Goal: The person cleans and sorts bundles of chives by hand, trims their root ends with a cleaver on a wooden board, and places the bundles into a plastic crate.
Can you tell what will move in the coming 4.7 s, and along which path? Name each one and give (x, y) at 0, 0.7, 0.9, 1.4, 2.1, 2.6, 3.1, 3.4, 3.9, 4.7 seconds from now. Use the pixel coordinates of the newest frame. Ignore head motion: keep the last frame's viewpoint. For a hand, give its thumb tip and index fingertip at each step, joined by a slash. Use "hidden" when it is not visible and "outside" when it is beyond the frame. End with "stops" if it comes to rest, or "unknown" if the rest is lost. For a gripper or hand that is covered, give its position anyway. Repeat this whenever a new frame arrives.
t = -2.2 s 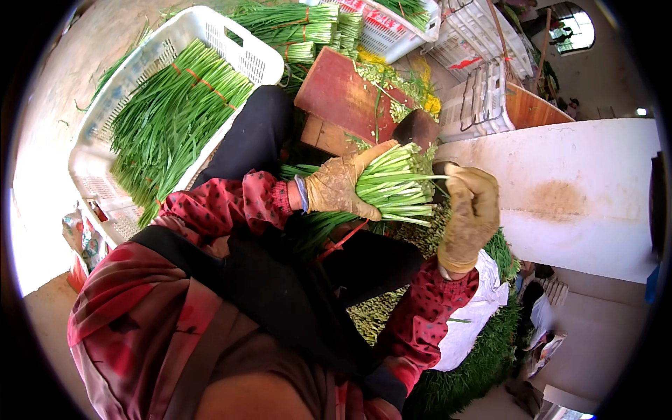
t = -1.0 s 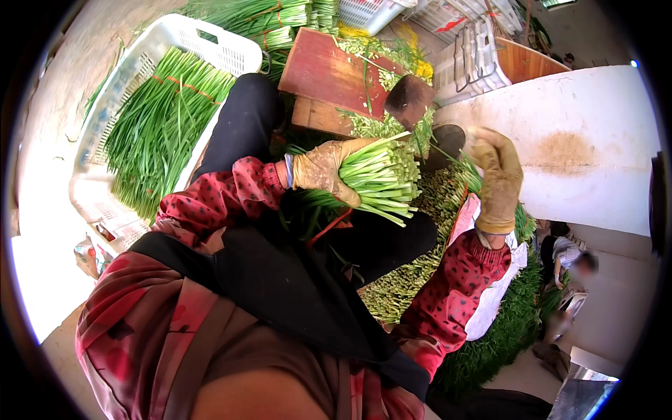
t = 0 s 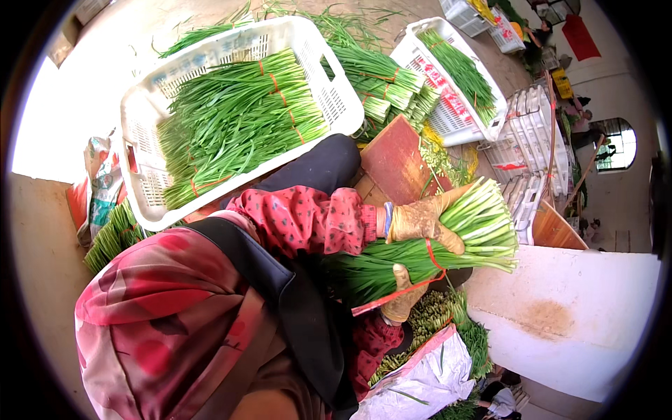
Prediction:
trimmed chive bundle with red tie: (430, 250) (518, 28) (458, 45) (345, 95) (364, 94) stops
left hand: (458, 256)/(478, 192) (514, 36)/outside (439, 54)/(473, 34) (328, 88)/(345, 85) (225, 138)/(222, 133) (272, 137)/(265, 136) (358, 133)/(355, 127) (287, 115)/(279, 111) (394, 112)/(393, 105) (245, 176)/(245, 154)
right hand: (395, 268)/(430, 249) (369, 246)/(384, 230) (352, 244)/(363, 230) (334, 249)/(339, 240) (336, 267)/(338, 259) (331, 273)/(333, 267) (331, 276)/(331, 267) (329, 279)/(330, 270) (327, 274)/(327, 267) (326, 289)/(326, 282)

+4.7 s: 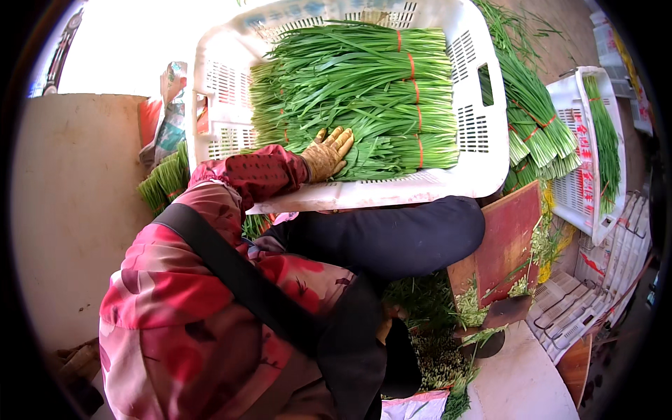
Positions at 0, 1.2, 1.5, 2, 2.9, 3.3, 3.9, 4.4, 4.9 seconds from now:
left hand: (343, 164)/(351, 137) (384, 137)/(383, 130) (387, 132)/(379, 129) (386, 130)/(382, 128) (386, 129)/(383, 130) (520, 280)/(520, 269) (382, 416)/(387, 414) (349, 418)/(356, 416) (350, 394)/(362, 409)
right hand: (371, 309)/(374, 301) (364, 306)/(368, 299) (361, 305)/(366, 298) (363, 304)/(367, 297) (364, 290)/(370, 286) (388, 317)/(401, 313) (281, 342)/(283, 340) (255, 333)/(255, 332) (262, 379)/(246, 379)

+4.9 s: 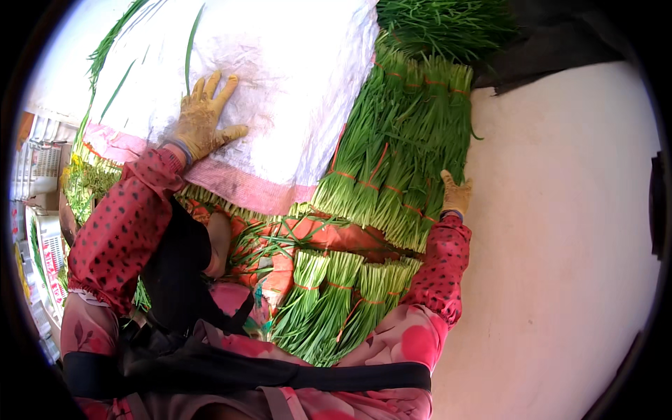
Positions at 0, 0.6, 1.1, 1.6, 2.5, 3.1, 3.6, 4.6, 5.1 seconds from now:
leafy chive bundle with red tie: (449, 131) (446, 123) (434, 100) (360, 187) (251, 239) (92, 279) (62, 296) (84, 302) (81, 306)
left hand: (239, 129)/(232, 77) (245, 143)/(234, 88) (256, 135)/(249, 86) (255, 126)/(248, 80) (141, 226)/(178, 203) (62, 322)/(51, 282) (59, 340)/(48, 325) (80, 344)/(74, 334) (80, 339)/(73, 331)
right hand: (442, 170)/(471, 177) (419, 158)/(441, 150) (441, 120)/(447, 131) (360, 188)/(392, 186) (213, 345)/(225, 308) unknown

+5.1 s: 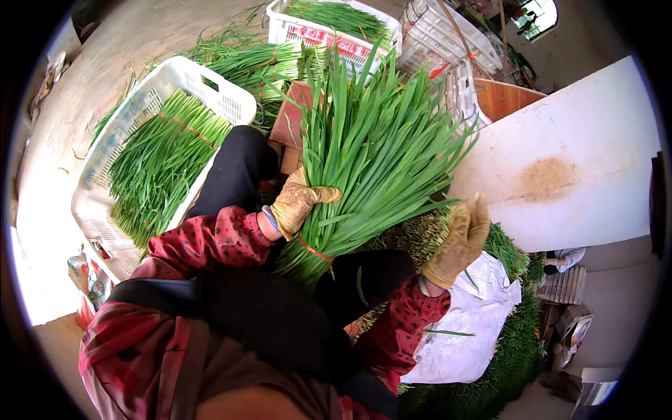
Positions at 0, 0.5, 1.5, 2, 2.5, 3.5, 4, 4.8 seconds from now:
leafy chive bundle with red tie: (352, 189) (375, 200) (382, 210) (387, 213) (380, 212) (378, 187) (368, 186) (370, 196)
left hand: (339, 195)/(342, 168) (359, 212)/(366, 183) (374, 230)/(383, 198) (372, 228)/(382, 199) (371, 225)/(382, 198) (354, 168)/(360, 150) (350, 193)/(352, 172) (343, 202)/(352, 182)
right hand: (462, 207)/(479, 195) (430, 169)/(440, 166) (454, 154)/(446, 139) (463, 175)/(456, 163) (430, 179)/(440, 165) (388, 214)/(381, 203) (366, 219)/(377, 209) (389, 225)/(389, 215)

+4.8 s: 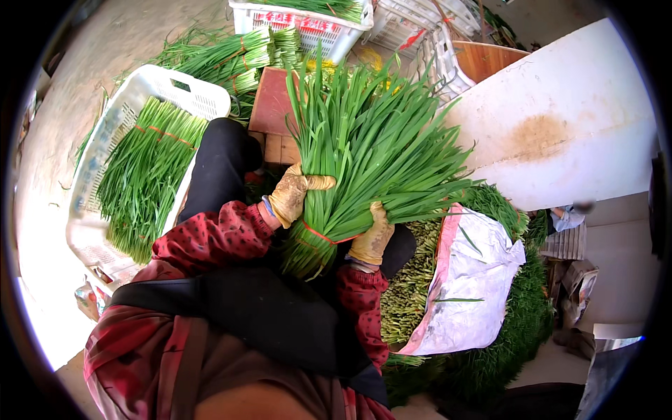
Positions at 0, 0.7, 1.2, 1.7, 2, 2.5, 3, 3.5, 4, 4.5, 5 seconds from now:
leafy chive bundle with red tie: (357, 173) (373, 160) (355, 145) (338, 157) (329, 168) (336, 172) (341, 180) (340, 169) (342, 166) (333, 169) (334, 165)
left hand: (330, 184)/(337, 162) (346, 156)/(363, 148) (325, 167)/(336, 139) (319, 168)/(327, 148) (316, 174)/(320, 166) (321, 177)/(325, 172) (335, 190)/(337, 173) (319, 175)/(327, 173) (337, 166)/(322, 127) (308, 156)/(312, 142) (313, 154)/(323, 140)
right hand: (381, 201)/(380, 190) (368, 201)/(357, 186) (344, 186)/(372, 166) (334, 186)/(357, 173) (346, 200)/(352, 191) (416, 185)/(418, 172) (382, 155)/(377, 141) (376, 200)/(367, 182) (349, 175)/(361, 164) (368, 195)/(374, 182) (370, 216)/(372, 190)

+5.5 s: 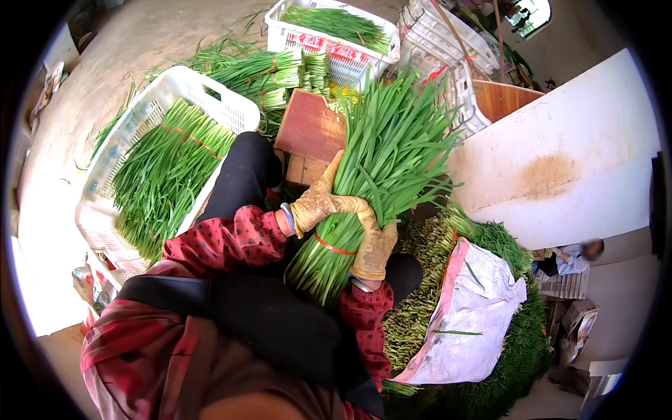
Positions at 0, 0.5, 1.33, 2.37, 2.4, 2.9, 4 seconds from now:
leafy chive bundle with red tie: (365, 184) (364, 189) (363, 193) (363, 205) (362, 205) (368, 215) (363, 185)
left hand: (359, 204)/(346, 152) (349, 203)/(354, 173) (354, 196)/(357, 177) (361, 196)/(363, 180) (361, 197)/(362, 181) (367, 207)/(371, 186) (316, 161)/(342, 168)
right hand: (367, 203)/(378, 189) (371, 205)/(381, 194) (379, 198)/(393, 196) (401, 194)/(408, 185) (403, 193)/(410, 185) (449, 185)/(439, 180) (375, 235)/(361, 211)

